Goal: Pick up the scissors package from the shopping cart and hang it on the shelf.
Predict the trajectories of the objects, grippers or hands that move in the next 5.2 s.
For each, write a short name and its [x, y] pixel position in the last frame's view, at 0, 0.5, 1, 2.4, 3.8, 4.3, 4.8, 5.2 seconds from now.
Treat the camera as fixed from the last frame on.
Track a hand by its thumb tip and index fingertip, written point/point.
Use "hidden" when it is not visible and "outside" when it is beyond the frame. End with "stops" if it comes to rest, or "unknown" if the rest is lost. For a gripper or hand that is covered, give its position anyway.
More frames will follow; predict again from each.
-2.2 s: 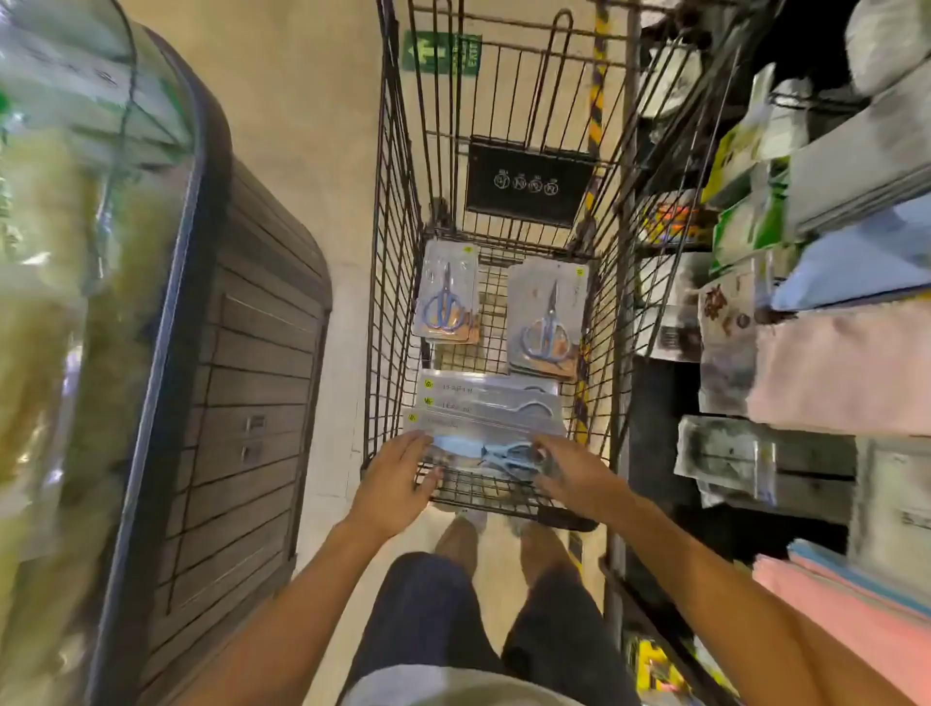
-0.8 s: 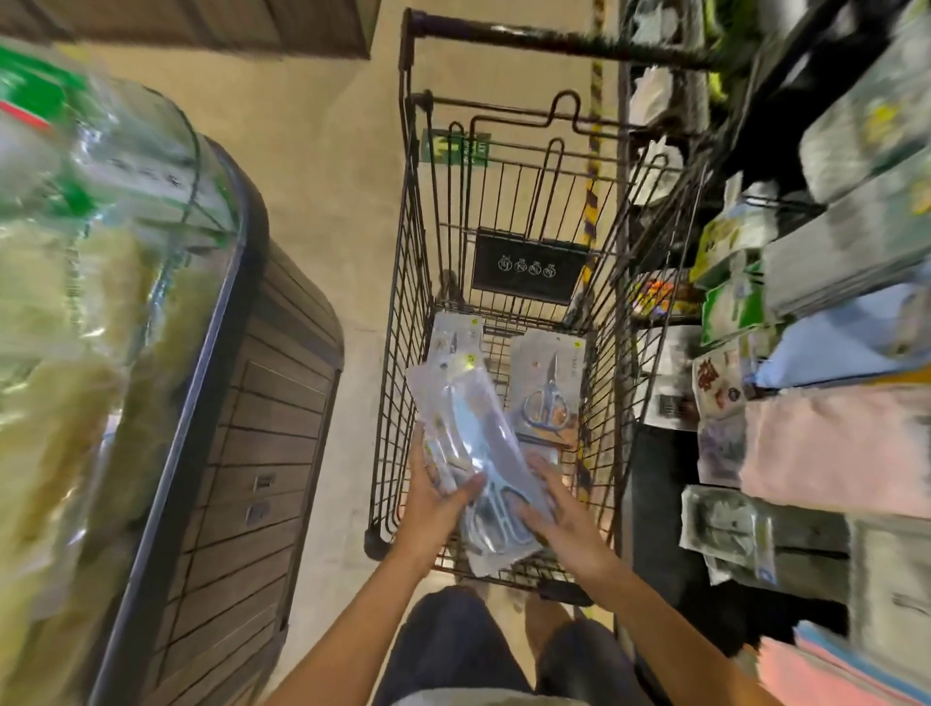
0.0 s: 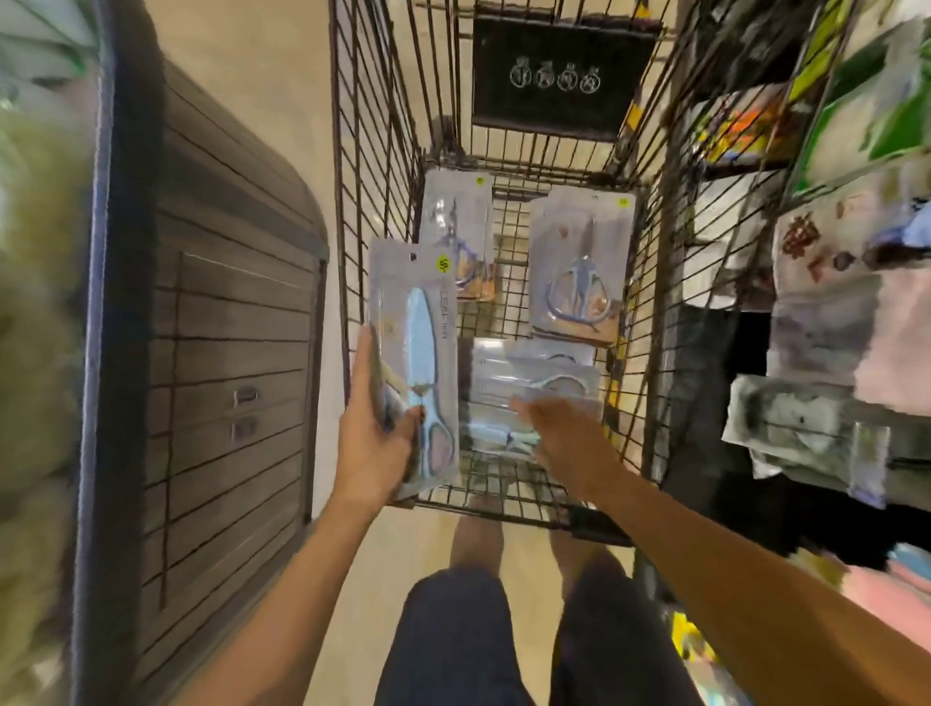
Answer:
light blue scissors package: [415, 367] [417, 362] [429, 313] hidden hidden hidden hidden hidden
light blue scissors package: [498, 434] [499, 421] [860, 504] hidden hidden hidden hidden hidden
left hand: [416, 411]/[374, 331] [420, 405]/[372, 319] [421, 363]/[323, 194] unknown
right hand: [542, 453]/[519, 405] [546, 441]/[508, 383] [691, 432]/[798, 327] unknown

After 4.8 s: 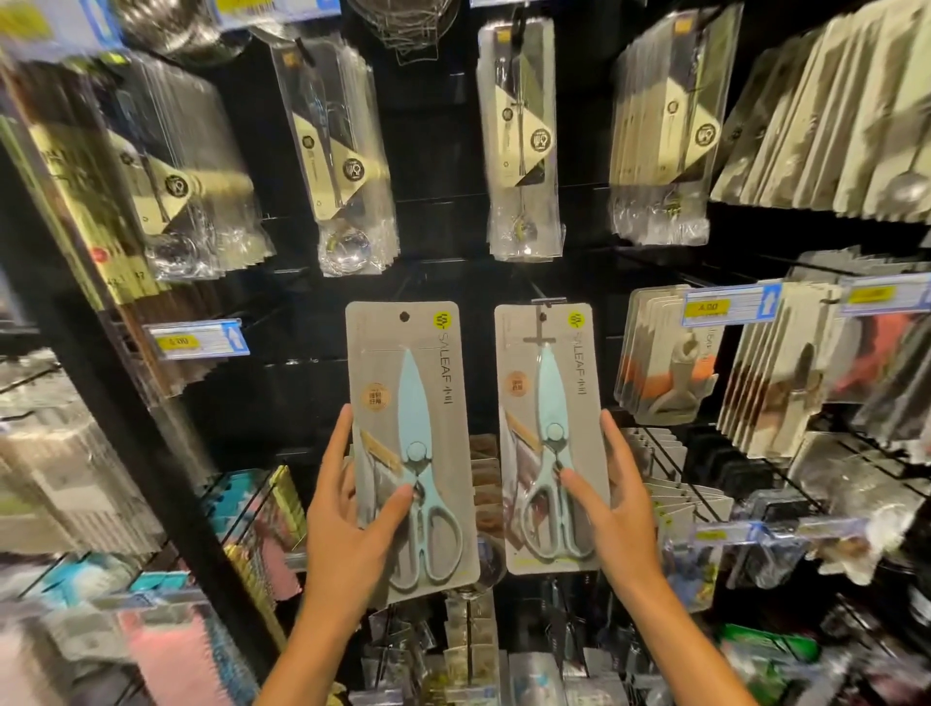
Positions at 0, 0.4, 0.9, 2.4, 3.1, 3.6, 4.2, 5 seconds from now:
light blue scissors package: [412, 448] [432, 432] [413, 380] [504, 463] [549, 434] [543, 404] [529, 356] [515, 359]
light blue scissors package: [551, 437] [551, 421] [525, 376] [567, 295] [567, 295] [567, 295] hidden hidden
left hand: [415, 487]/[352, 408] [430, 473]/[368, 394] [416, 424]/[357, 345] [505, 511]/[440, 405] [540, 476]/[490, 373] [537, 447]/[493, 364] [532, 400]/[498, 334] [302, 687]/[299, 622]
right hand: [565, 471]/[604, 412] [555, 459]/[595, 399] [534, 413]/[568, 366] [517, 515]/[559, 406] [561, 479]/[597, 384] [546, 451]/[587, 366] [532, 413]/[561, 341] [388, 629]/[374, 571]

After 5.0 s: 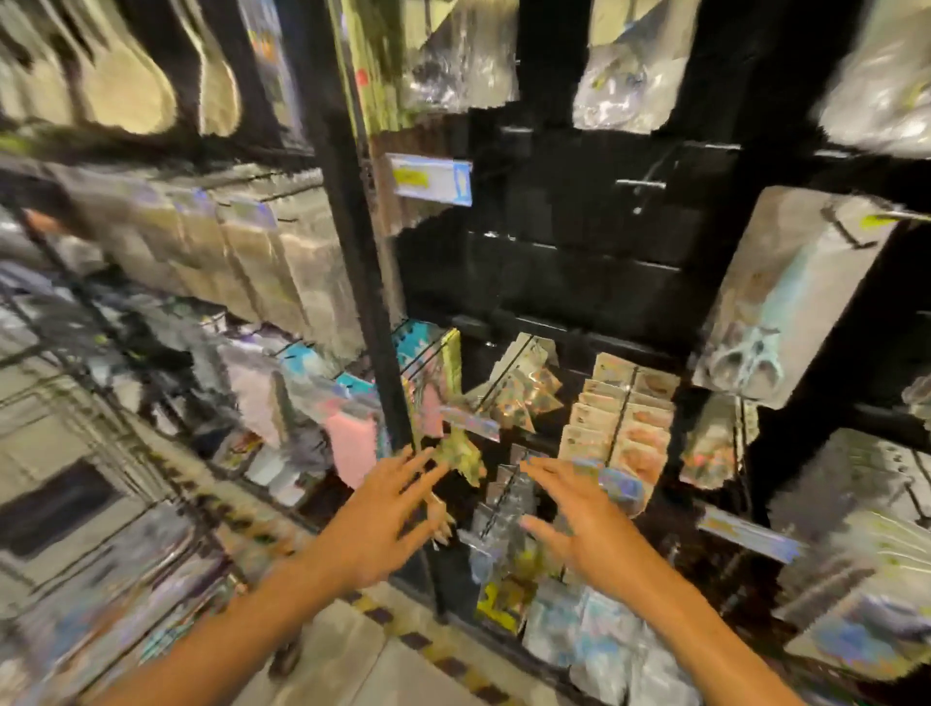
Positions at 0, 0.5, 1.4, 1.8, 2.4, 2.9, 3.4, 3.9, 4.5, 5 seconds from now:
light blue scissors package: hidden [151, 631] [151, 631] [151, 631] [138, 637] [137, 645] [58, 567] [11, 590] [47, 631] [22, 628]
dark blue scissors package: hidden hidden hidden hidden hidden hidden hidden hidden [155, 625] [134, 621]
left hand: [441, 517]/[449, 465] [54, 684]/[75, 627] outside/[3, 635] [73, 611]/[68, 640] [79, 631]/[77, 649] [105, 652]/[88, 660] [20, 593]/outside [16, 597]/outside [44, 643]/outside [22, 643]/outside
right hand: [522, 512]/[523, 456] [188, 617]/[207, 565] [113, 572]/[109, 558] [146, 565]/[137, 567] [162, 612]/[146, 607] [164, 611]/[145, 615] [88, 563]/[89, 544] [103, 574]/[84, 563] [166, 614]/[152, 606] [139, 613]/[136, 605]

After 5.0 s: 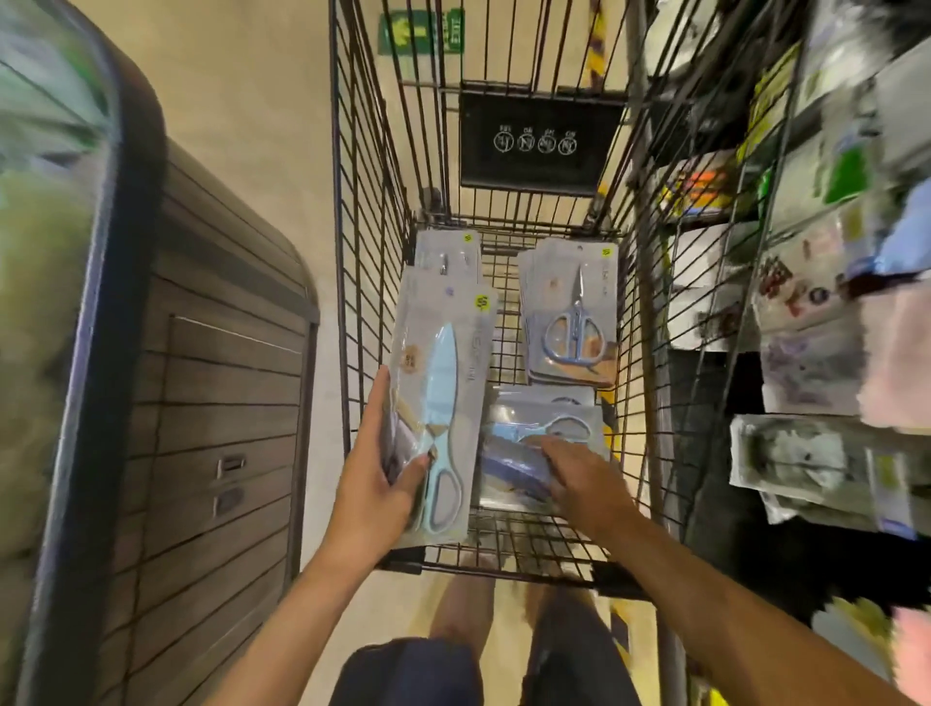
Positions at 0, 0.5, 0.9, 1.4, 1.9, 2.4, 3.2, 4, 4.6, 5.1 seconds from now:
light blue scissors package: [438, 408] [456, 375] outside hidden hidden hidden hidden hidden hidden hidden
dark blue scissors package: [516, 473] [921, 649] hidden hidden hidden hidden hidden hidden hidden hidden
left hand: [429, 455]/[389, 370] [448, 464]/[338, 270] unknown
right hand: [528, 479]/[528, 442] [692, 511]/[764, 423] outside unknown

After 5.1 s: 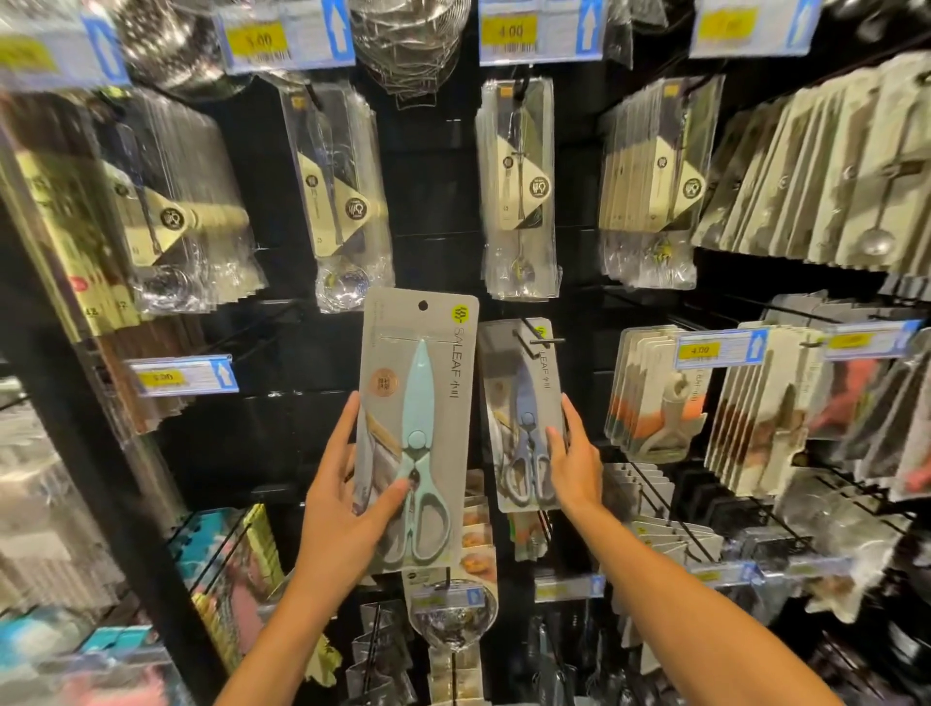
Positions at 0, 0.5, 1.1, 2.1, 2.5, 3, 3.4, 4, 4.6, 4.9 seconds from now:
light blue scissors package: [415, 429] [448, 447] [513, 503] [534, 480] [524, 446] [515, 401] [511, 398] [511, 398] hidden hidden
dark blue scissors package: [525, 415] [584, 375] [584, 375] [584, 375] [584, 375] hidden hidden hidden hidden hidden
left hand: [411, 479]/[360, 395] [447, 503]/[390, 417] [542, 555]/[472, 445] [550, 525]/[496, 420] [521, 478]/[484, 399] [508, 438]/[483, 384] [440, 518]/[438, 466] outside unknown
right hand: [551, 428]/[565, 396] [540, 469]/[552, 412] [564, 521]/[578, 442] [584, 483]/[588, 423] [550, 460]/[570, 400] [520, 446]/[553, 382] [518, 527]/[509, 483] outside outside unknown

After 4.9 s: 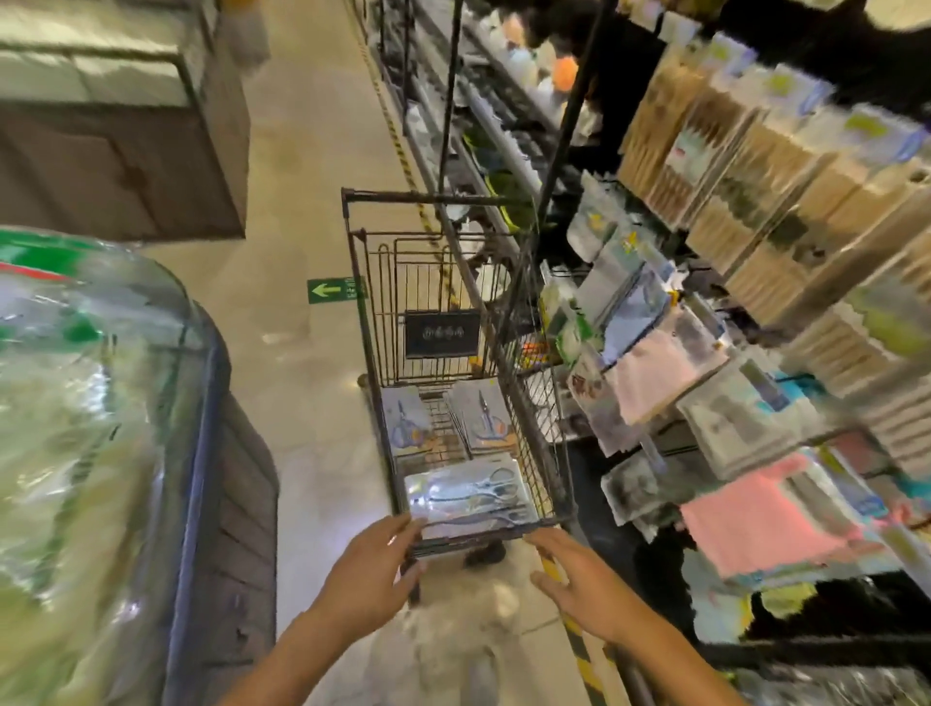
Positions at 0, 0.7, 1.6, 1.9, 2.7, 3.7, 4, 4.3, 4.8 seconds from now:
light blue scissors package: [465, 491] [465, 491] [469, 498] [468, 481] [431, 473] [427, 472] [435, 432] [432, 368] [417, 347]
light blue scissors package: hidden hidden hidden hidden [484, 469] [477, 486] [494, 433] [519, 365] [535, 342]
left hand: [423, 561]/[423, 522] [465, 473]/[452, 467] [449, 489]/[436, 494] [451, 492]/[438, 481] [442, 474]/[410, 438] [440, 474]/[408, 438] [450, 433]/[414, 395] [452, 372]/[404, 328] [433, 358]/[378, 293]
right hand: [529, 570]/[520, 537] [513, 479]/[505, 464] [488, 509]/[479, 465] [483, 489]/[481, 453] [476, 489]/[473, 455] [478, 497]/[475, 459] [496, 449]/[502, 410] [518, 385]/[539, 346] [523, 372]/[568, 314]

